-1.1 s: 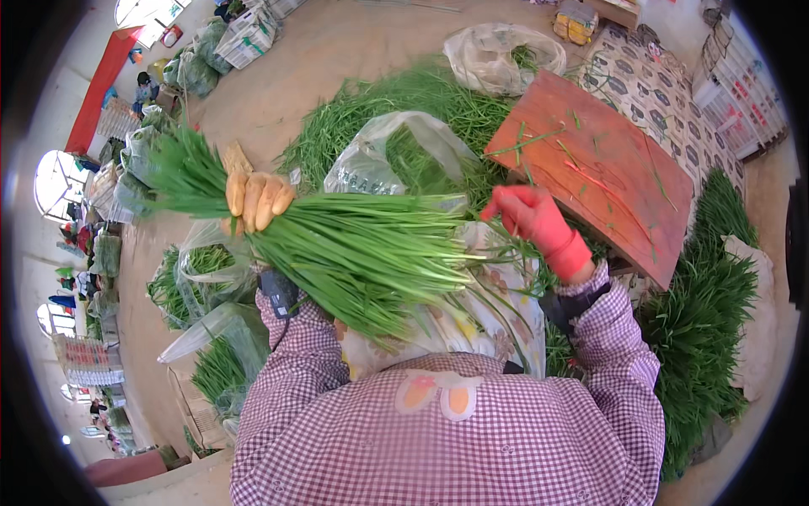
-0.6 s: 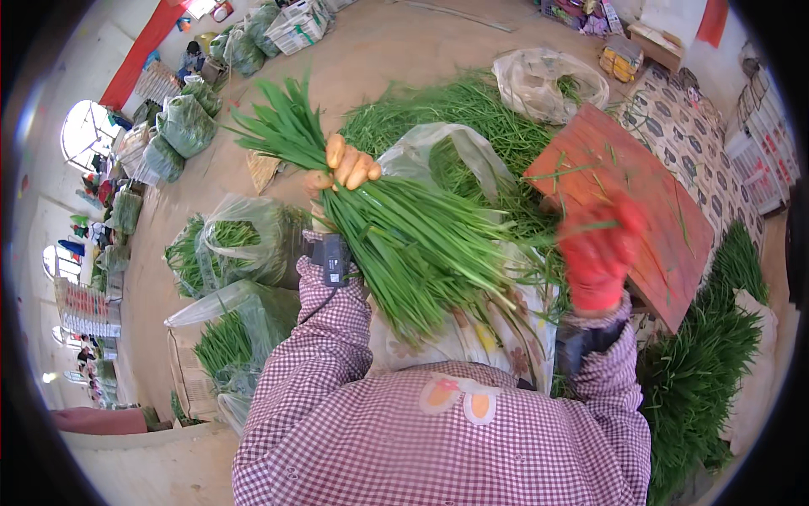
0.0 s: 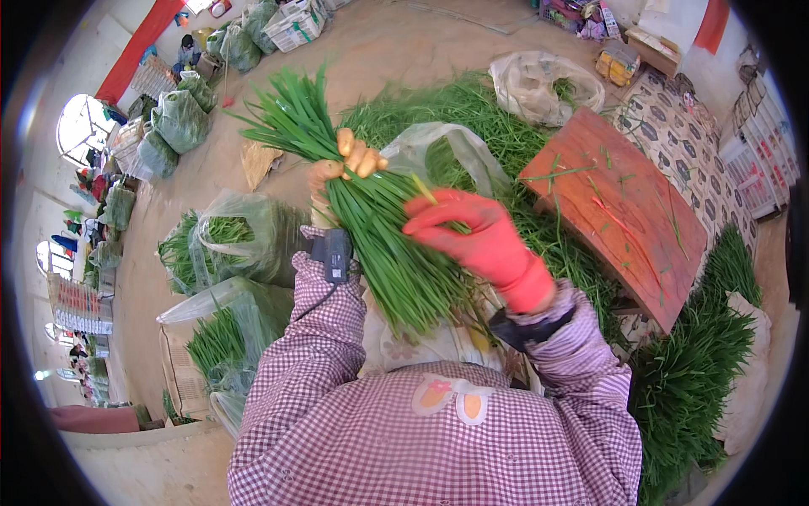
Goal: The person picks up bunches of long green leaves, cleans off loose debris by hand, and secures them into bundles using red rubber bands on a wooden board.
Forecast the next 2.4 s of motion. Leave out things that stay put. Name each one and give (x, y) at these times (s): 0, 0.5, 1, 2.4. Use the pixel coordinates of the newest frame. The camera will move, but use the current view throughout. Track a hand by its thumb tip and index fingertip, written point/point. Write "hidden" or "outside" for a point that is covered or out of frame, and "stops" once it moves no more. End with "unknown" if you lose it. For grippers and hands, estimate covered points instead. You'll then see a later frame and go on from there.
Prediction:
bunch of long green leaves: (367, 202) (363, 221) (369, 216) (620, 186)
left hand: (334, 169)/(342, 154) (311, 181)/(313, 171) (315, 177)/(319, 170) (573, 236)/(579, 171)
right hand: (424, 233)/(417, 214) (674, 260)/(671, 245) (517, 228)/(515, 235) (661, 154)/(654, 120)

